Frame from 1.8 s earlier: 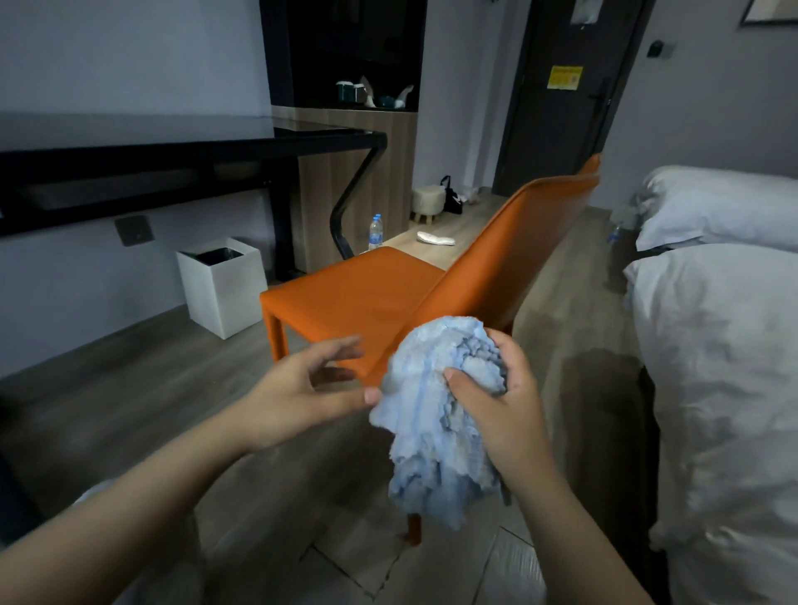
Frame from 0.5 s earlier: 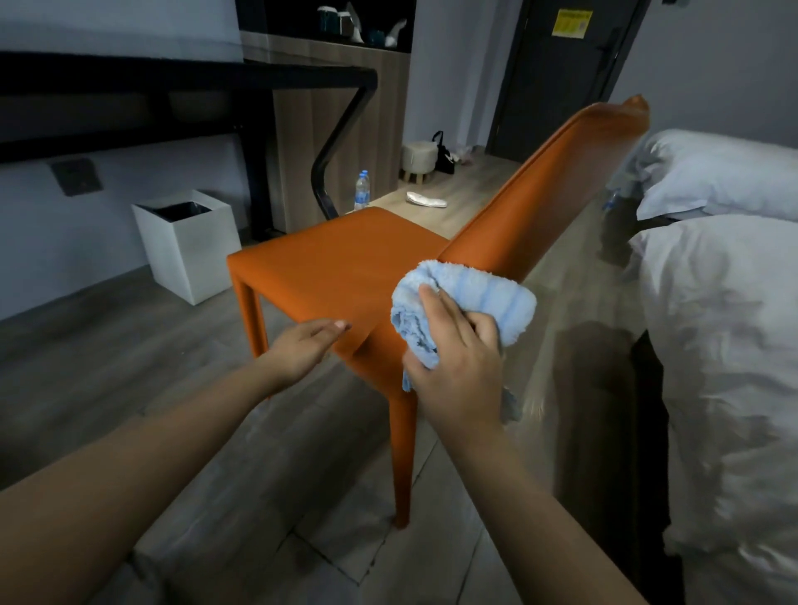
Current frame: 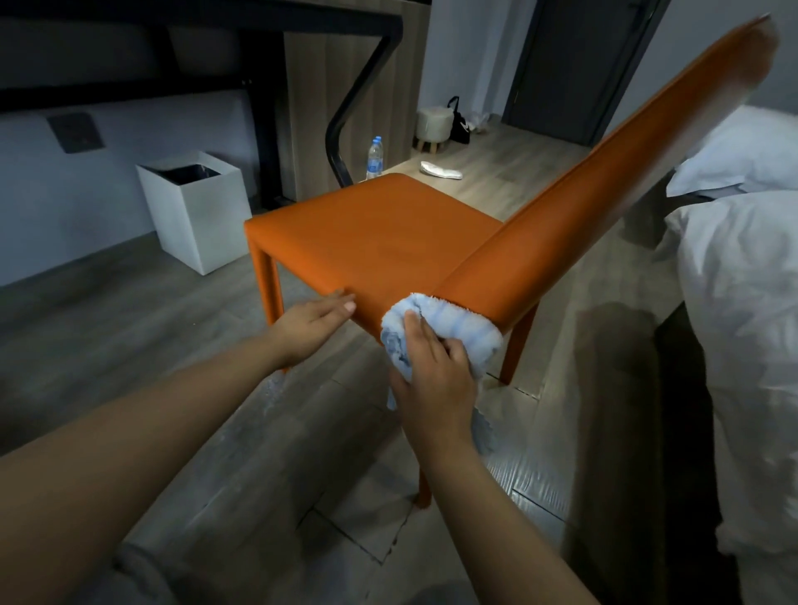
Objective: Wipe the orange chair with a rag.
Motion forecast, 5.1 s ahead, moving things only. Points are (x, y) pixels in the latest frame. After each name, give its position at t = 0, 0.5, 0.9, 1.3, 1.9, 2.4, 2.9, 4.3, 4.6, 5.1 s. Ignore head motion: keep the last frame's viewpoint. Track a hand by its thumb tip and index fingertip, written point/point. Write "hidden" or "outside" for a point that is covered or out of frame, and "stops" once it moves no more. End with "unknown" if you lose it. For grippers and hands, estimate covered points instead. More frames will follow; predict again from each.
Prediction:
light blue rag: (439, 339) (402, 451) (520, 428) (712, 249) (645, 213) (509, 341) (459, 403) (643, 229) (577, 285) (507, 357)
left hand: (355, 302)/(353, 293) (348, 312)/(347, 302) (435, 278)/(431, 261) (562, 194)/(563, 210) (550, 207)/(575, 216) (552, 210)/(578, 210) (550, 212)/(573, 206) (654, 142)/(674, 96) (657, 142)/(677, 103) (662, 142)/(686, 109)
right hand: (388, 362)/(412, 318) (388, 414)/(404, 371) (552, 381)/(591, 333) outside (738, 133)/(778, 109) (558, 287)/(575, 274) (495, 351)/(504, 339) (722, 156)/(724, 146) (634, 229)/(630, 223) (534, 313)/(528, 307)

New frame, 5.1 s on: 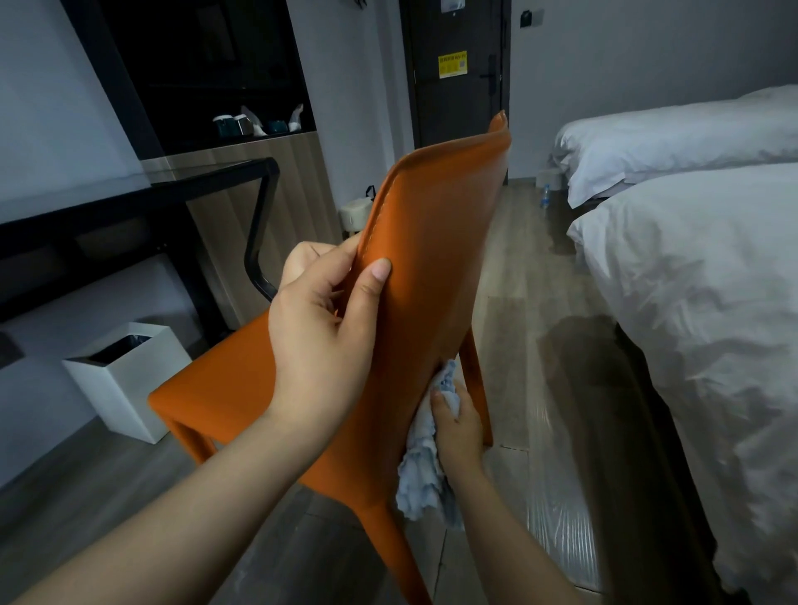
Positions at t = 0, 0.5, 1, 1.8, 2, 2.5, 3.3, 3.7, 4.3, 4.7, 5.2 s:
light blue rag: (424, 449) (483, 361) (492, 228) (443, 427) (458, 471) (462, 582) hidden hidden outside outside outside
left hand: (380, 259)/(384, 228) (378, 259)/(380, 225) (378, 259)/(376, 222) (377, 260)/(376, 226) (372, 287)/(370, 256) (293, 496)/(295, 457) (70, 65)/(143, 117) outside outside outside outside/(383, 16)
right hand: (435, 392)/(428, 389) (513, 314)/(524, 299) (515, 170)/(536, 155) (451, 380)/(440, 374) (469, 417)/(456, 407) (458, 507)/(457, 466) outside unknown

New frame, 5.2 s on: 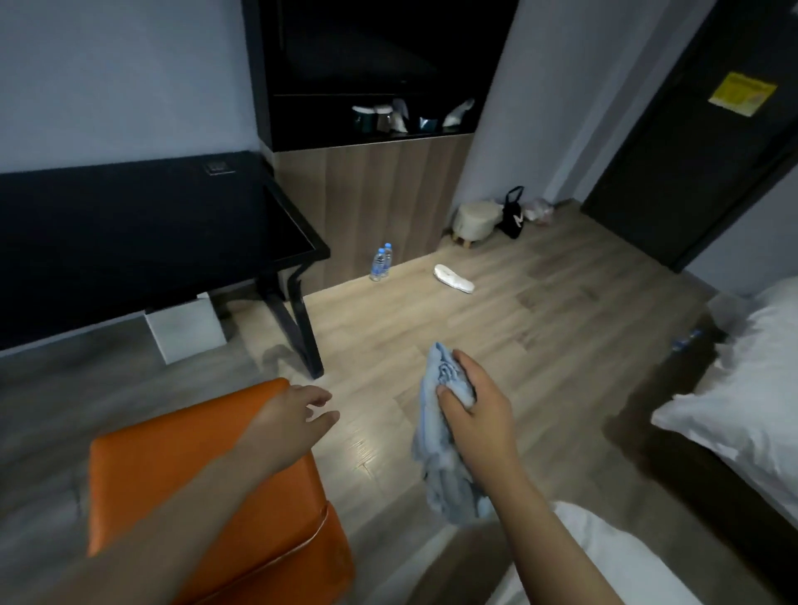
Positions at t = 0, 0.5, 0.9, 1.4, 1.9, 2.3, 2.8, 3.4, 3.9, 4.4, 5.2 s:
light blue rag: (443, 434) (353, 329) (359, 369) (432, 490) (372, 524) (353, 536) (359, 503) (359, 510) (342, 495) (341, 495) (314, 462)
left hand: (339, 407)/(333, 389) (269, 359)/(248, 353) (320, 458)/(290, 473) outside outside outside (362, 561)/(345, 570) (362, 552)/(343, 566) (358, 519)/(329, 554) (361, 503)/(329, 539) (360, 500)/(329, 544)
right hand: (442, 383)/(451, 348) (333, 296)/(322, 268) (318, 356)/(288, 339) (396, 509)/(354, 506) (343, 544)/(296, 545) (336, 544)/(320, 538) (348, 492)/(336, 484) (346, 510)/(341, 515) (332, 493)/(328, 500) (339, 495)/(311, 498) (309, 458)/(292, 450)

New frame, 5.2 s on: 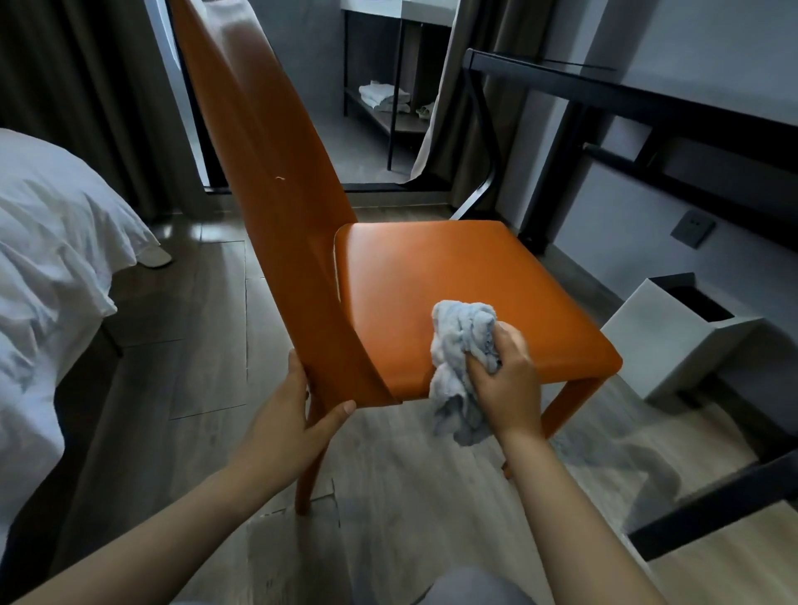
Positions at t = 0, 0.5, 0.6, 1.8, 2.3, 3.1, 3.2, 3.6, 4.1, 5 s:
light blue rag: (459, 364) (544, 357) (561, 369) (250, 429) (172, 150) (293, 341) (305, 361) (300, 425) (211, 360) (234, 259)
left hand: (364, 400)/(313, 328) (361, 403)/(313, 328) (362, 403)/(312, 330) (229, 376)/(221, 310) (212, 147)/(120, 28) (331, 371)/(315, 315) (335, 395)/(324, 337) (336, 462)/(345, 400) (228, 334)/(212, 280) (242, 219)/(219, 177)
right hand: (467, 344)/(482, 319) (562, 350)/(579, 335) (580, 363)/(600, 352) (291, 408)/(331, 336) (342, 324)/(346, 297) (392, 351)/(373, 347) (395, 352)/(376, 348) (403, 355)/(385, 352) (331, 252)/(329, 231) (269, 201)/(263, 163)

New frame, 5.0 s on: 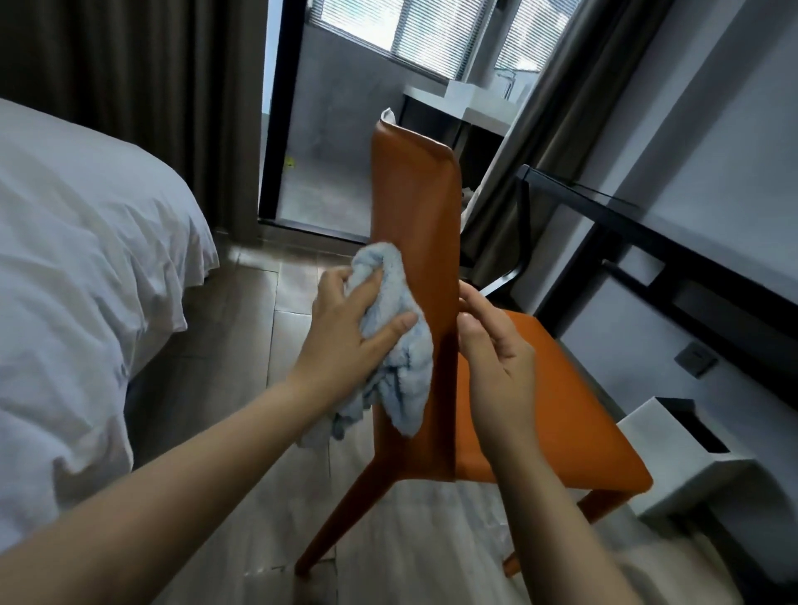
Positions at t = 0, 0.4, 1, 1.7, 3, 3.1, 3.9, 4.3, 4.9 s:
light blue rag: (389, 337) (366, 465) (336, 396) (388, 268) (351, 352) (353, 309) (360, 319) (358, 368) (332, 414)
left hand: (414, 310)/(388, 265) (394, 442)/(378, 403) (354, 373)/(338, 323) (402, 224)/(387, 190) (355, 308)/(351, 282) (359, 266)/(357, 236) (370, 281)/(369, 260) (369, 333)/(368, 312) (350, 377)/(351, 355)
right hand: (464, 313)/(457, 278) (463, 311)/(452, 278) (463, 315)/(455, 277) (457, 278)/(456, 245) (451, 328)/(452, 299) (451, 327)/(454, 297) (457, 260)/(467, 230) (454, 277)/(463, 244) (453, 283)/(460, 249)

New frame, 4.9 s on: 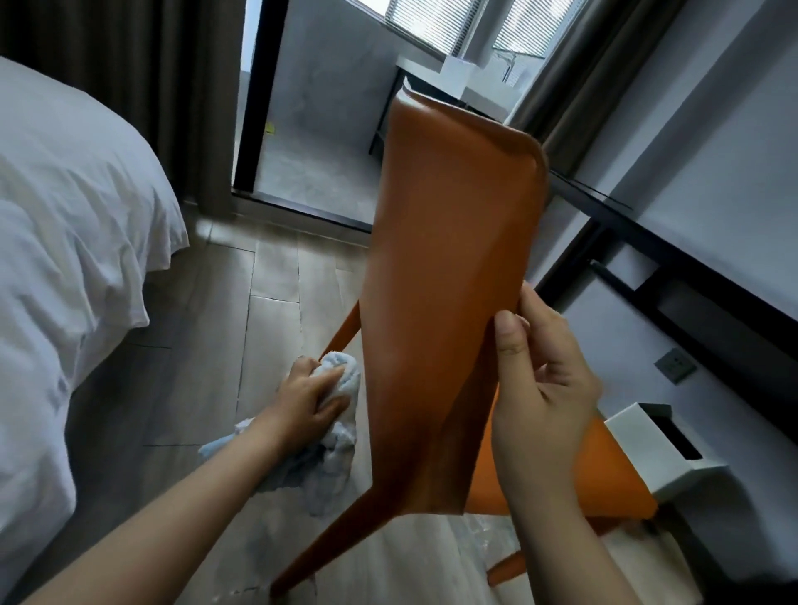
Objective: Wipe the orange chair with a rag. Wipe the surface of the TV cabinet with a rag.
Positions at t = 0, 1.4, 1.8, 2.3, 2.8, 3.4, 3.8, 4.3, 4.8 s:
light blue rag: (324, 437) (695, 541) outside hidden hidden hidden hidden outside outside
left hand: (346, 394)/(347, 367) (615, 524)/(600, 453) outside unknown
right hand: (508, 315)/(520, 272) (689, 529)/(711, 473) outside unknown

